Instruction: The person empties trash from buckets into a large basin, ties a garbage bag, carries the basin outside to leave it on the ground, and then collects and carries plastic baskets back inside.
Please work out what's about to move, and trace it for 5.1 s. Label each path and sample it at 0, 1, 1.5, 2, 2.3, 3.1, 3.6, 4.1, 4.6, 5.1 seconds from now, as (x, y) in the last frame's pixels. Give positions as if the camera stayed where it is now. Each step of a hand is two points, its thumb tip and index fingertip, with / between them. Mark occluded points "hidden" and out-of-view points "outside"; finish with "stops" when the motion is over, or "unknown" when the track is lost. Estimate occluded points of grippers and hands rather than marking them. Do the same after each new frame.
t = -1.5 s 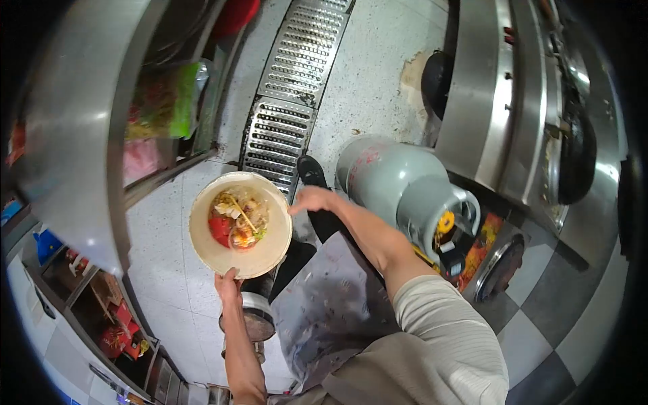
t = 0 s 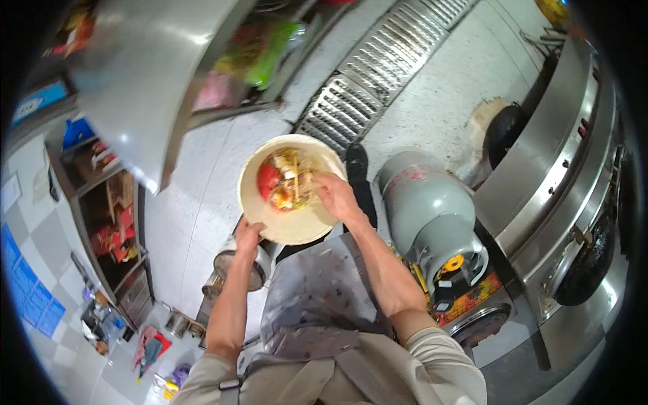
white bucket with blue label: (293, 189) (106, 273) (65, 247) (38, 193) (34, 158) (36, 96) hidden hidden hidden hidden
wooden chopstick: (296, 177) (108, 272) (61, 239) (36, 187) (35, 158) (37, 92) hidden hidden hidden hidden
clump of food scraps and plastic wrappers: (289, 180) (100, 292) (55, 259) (29, 205) (27, 174) hidden hidden hidden hidden hidden
left hand: (261, 226)/(259, 214) (126, 302)/(126, 295) (83, 277)/(85, 270) (49, 221)/(50, 213) (40, 181)/(42, 176) (35, 115)/(38, 112) unknown
right hand: (320, 185)/(317, 175) (134, 309)/(134, 301) (75, 252)/(76, 239) (54, 184)/(57, 170) (29, 158)/(28, 147) (53, 81)/(60, 80) unknown

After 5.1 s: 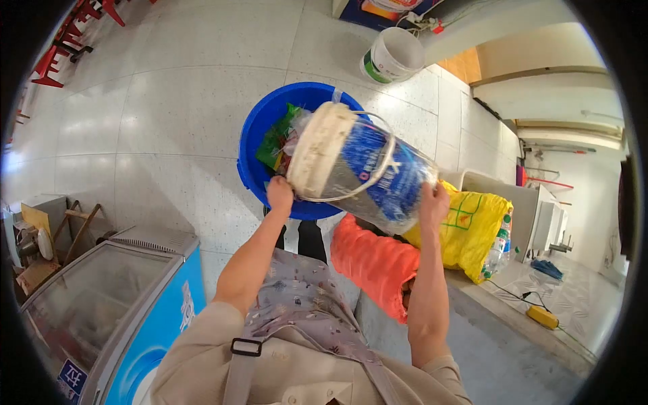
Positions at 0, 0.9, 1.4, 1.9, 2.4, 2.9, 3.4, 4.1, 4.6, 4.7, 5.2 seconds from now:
white bucket with blue label: (361, 168) (339, 160) (333, 158) (349, 168) (345, 169) (337, 165) (373, 181) (378, 175) (366, 201) (361, 202) (403, 228)
left hand: (282, 177)/(282, 176) (288, 168)/(295, 176) (287, 157)/(276, 163) (313, 179)/(290, 172) (303, 179)/(287, 178) (303, 172)/(284, 169) (362, 186)/(324, 176) (392, 214)/(342, 175) (390, 209)/(382, 187) (392, 202)/(386, 181) (432, 288)/(442, 270)
right hand: (425, 184)/(430, 185) (323, 167)/(331, 152) (400, 152)/(402, 150) (418, 175)/(409, 174) (405, 175)/(402, 175) (387, 168)/(385, 173) (442, 199)/(429, 193) (453, 211)/(436, 202) (427, 239)/(412, 229) (422, 241)/(408, 231) (429, 271)/(409, 263)

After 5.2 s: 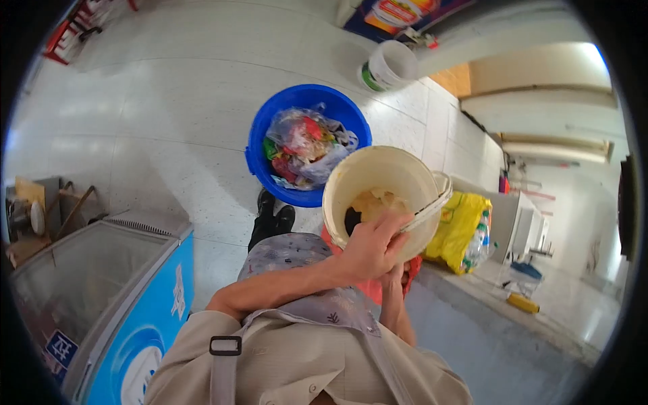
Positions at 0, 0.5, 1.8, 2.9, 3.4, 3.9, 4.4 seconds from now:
white bucket with blue label: (382, 202) (418, 197) (285, 193) (205, 167) (206, 175) (213, 182) (247, 163)
black scrap of waste: (352, 219) (392, 216) (269, 213) hidden (175, 188) (193, 194) (216, 183)
left hand: (403, 236)/(410, 217) (424, 191)/(426, 177) (229, 122)/(221, 105) (163, 167)/(163, 146) (154, 184)/(148, 171) (166, 195)/(158, 186) (197, 172)/(192, 155)
right hand: (407, 252)/(388, 244) (430, 245)/(424, 239) (322, 227)/(323, 213) (291, 243)/(289, 234) (303, 181)/(303, 182) (282, 159)/(283, 157) (367, 147)/(365, 145)

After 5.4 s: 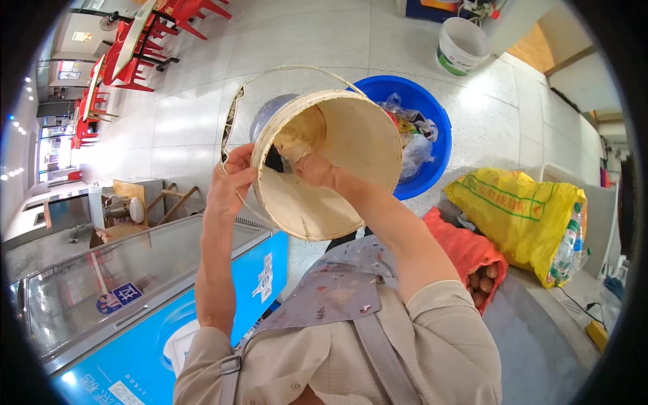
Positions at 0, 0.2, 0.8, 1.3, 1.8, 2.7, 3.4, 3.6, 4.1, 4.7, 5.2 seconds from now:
white bucket with blue label: (324, 164) (329, 158) (329, 158) (329, 154) (319, 150) (326, 139) (308, 81) (312, 78) (333, 113) (345, 126) (291, 113)
wooden chopstick: hidden hidden hidden hidden hidden hidden (384, 133) (382, 133) (336, 109) (333, 115) (400, 143)
black scrap of waste: (273, 159) (276, 154) (300, 144) (318, 137) (298, 132) (315, 137) (374, 118) (381, 121) stops
pale scrap of waste: hidden hidden hidden hidden hidden hidden hidden hidden (345, 108) (379, 129) (399, 143)
left hand: (255, 171)/(256, 147) (255, 160)/(258, 136) (249, 155)/(253, 131) (246, 157)/(249, 132) (249, 167)/(251, 139) (273, 147)/(274, 122) (333, 114)/(331, 94) (342, 113)/(342, 94) (300, 102)/(302, 83) (306, 127)/(306, 101) (283, 115)/(283, 101)
right hand: (296, 171)/(301, 172) (292, 141)/(298, 143) (295, 120)/(292, 113) (316, 119)/(318, 119) (311, 125)/(313, 124) (323, 147)/(327, 145) (397, 149)/(395, 139) (399, 150)/(399, 147) (360, 118)/(355, 110) (354, 126)/(347, 121) (411, 162)/(407, 155)

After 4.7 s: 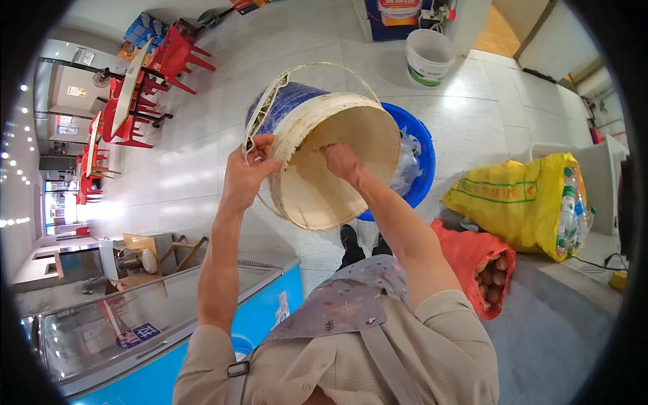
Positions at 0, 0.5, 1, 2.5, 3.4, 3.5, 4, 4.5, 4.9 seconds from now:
white bucket with blue label: (326, 157) (276, 155) (282, 167) (308, 77) (349, 34) stops
wooden chopstick: (317, 150) (383, 163) hidden hidden hidden (359, 154) (359, 154) (359, 154) hidden
pale scrap of waste: (351, 153) (374, 161) hidden hidden hidden hidden hidden hidden hidden
left hand: (281, 163)/(277, 141) (264, 156)/(262, 144) (235, 172)/(232, 163) (210, 133)/(210, 130) (242, 73)/(244, 77) (247, 71)/(249, 73) (264, 64)/(267, 65) (295, 134)/(299, 135) (342, 216)/(340, 215)
right hand: (332, 156)/(325, 152) (389, 176)/(384, 171) (350, 169)/(349, 147) (283, 50)/(290, 51) (300, 67)/(305, 71) (300, 86)/(305, 90) (270, 167)/(272, 173) (279, 227)/(277, 226) (286, 294)/(285, 291)

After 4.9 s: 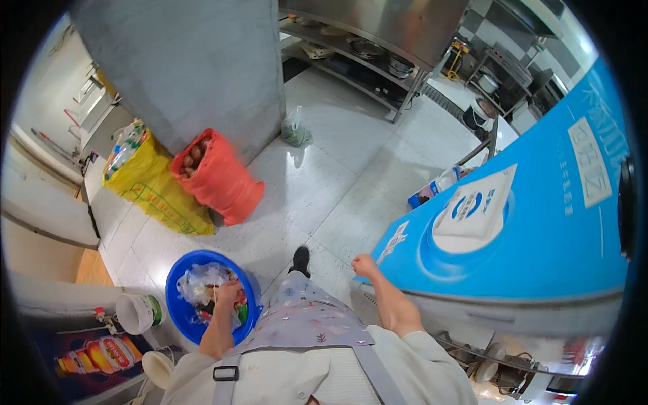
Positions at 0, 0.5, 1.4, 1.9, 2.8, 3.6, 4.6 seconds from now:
left hand: (241, 285)/(241, 286) (280, 151)/(279, 153) (302, 101)/(302, 103) (292, 39)/(291, 42) (253, 54)/(253, 55) (206, 33)/(206, 36) (206, 38)/(208, 40)
right hand: (352, 261)/(353, 264) (387, 191)/(385, 194) (377, 87)/(377, 89) (347, 57)/(348, 59) (269, 30)/(270, 32) (236, 26)/(238, 28) (202, 41)/(205, 42)

